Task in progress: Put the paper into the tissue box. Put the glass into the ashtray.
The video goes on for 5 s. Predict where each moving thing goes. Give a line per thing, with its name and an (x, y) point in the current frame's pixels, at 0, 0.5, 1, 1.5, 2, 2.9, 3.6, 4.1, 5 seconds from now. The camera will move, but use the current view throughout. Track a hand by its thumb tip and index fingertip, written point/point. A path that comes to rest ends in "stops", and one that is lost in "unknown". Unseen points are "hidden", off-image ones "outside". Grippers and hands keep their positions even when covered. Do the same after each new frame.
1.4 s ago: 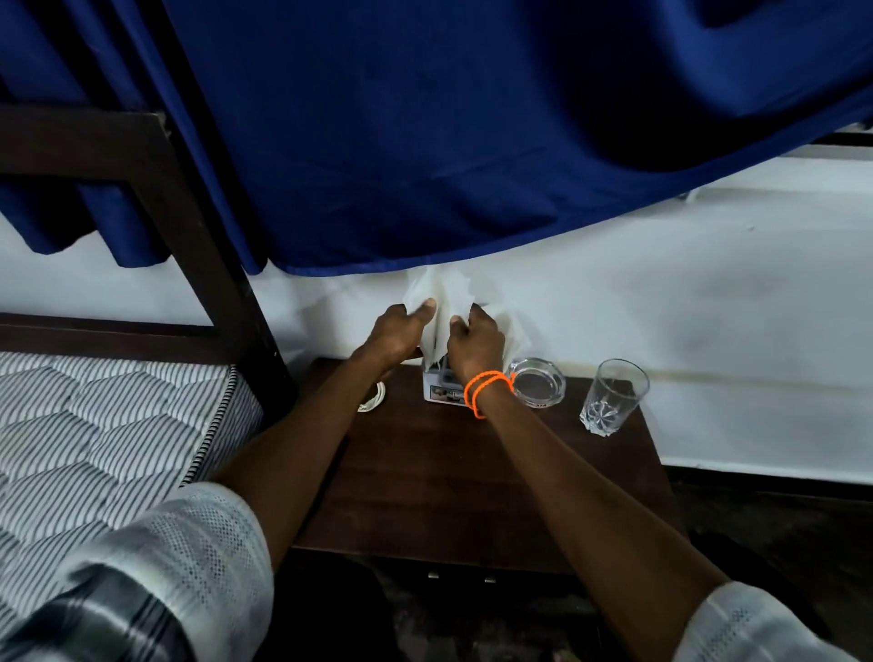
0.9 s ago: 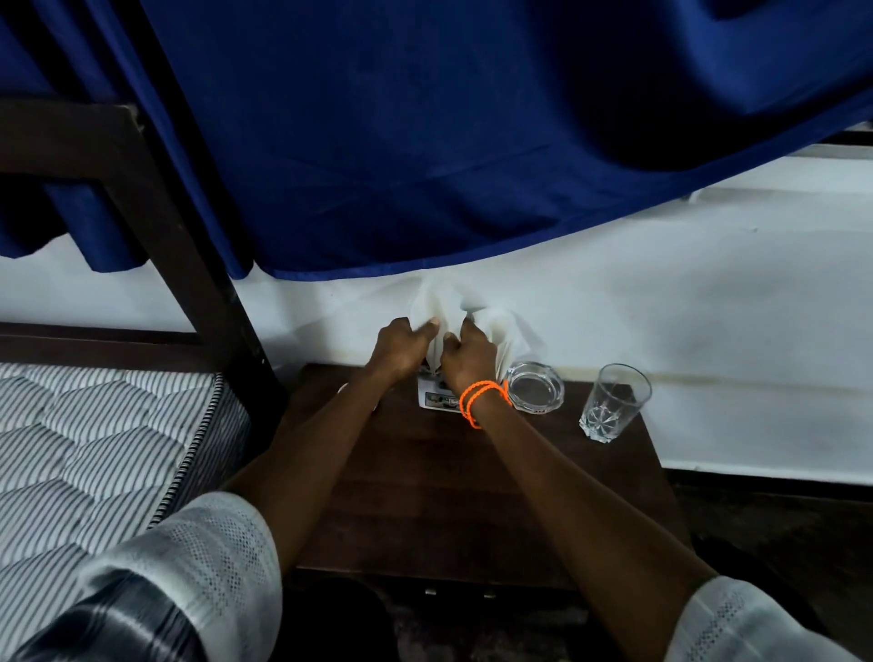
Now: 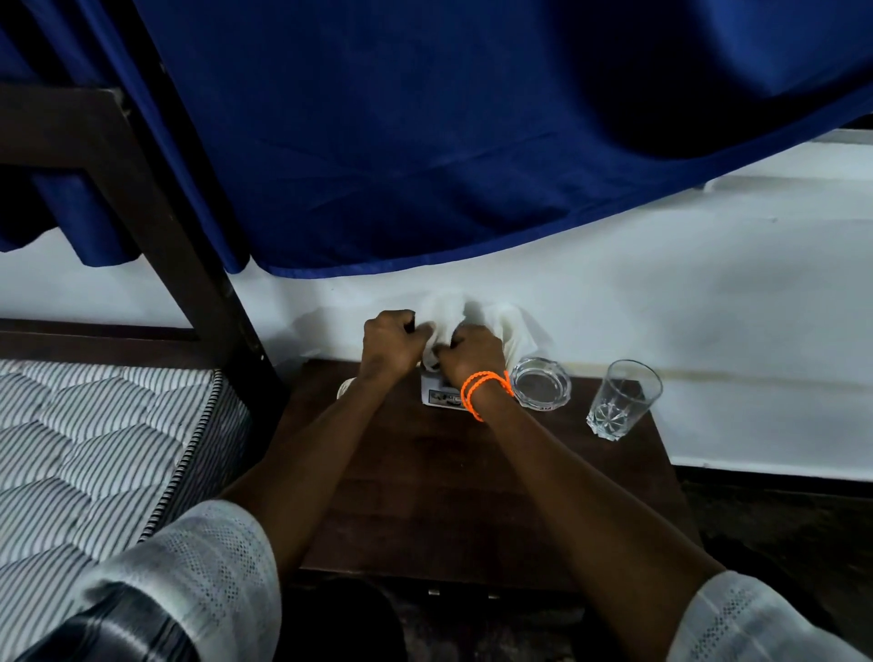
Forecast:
clear drinking glass: (622, 400) (622, 400) (622, 400) (622, 400) (622, 400) (622, 400) (626, 396) (609, 367) (552, 361)
left hand: (428, 325)/(407, 347) (433, 310)/(415, 340) (429, 320)/(418, 345) (426, 327)/(404, 350) (428, 331)/(410, 357) (530, 391)/(527, 385) (623, 413)/(616, 385) (608, 372)/(591, 347) (530, 364)/(529, 347)
right hand: (442, 348)/(456, 361) (449, 325)/(452, 321) (442, 347)/(446, 342) (441, 344)/(452, 321) (438, 346)/(452, 337) (580, 409)/(588, 416) (613, 412)/(637, 391) (591, 377)/(623, 357) (539, 375)/(565, 350)

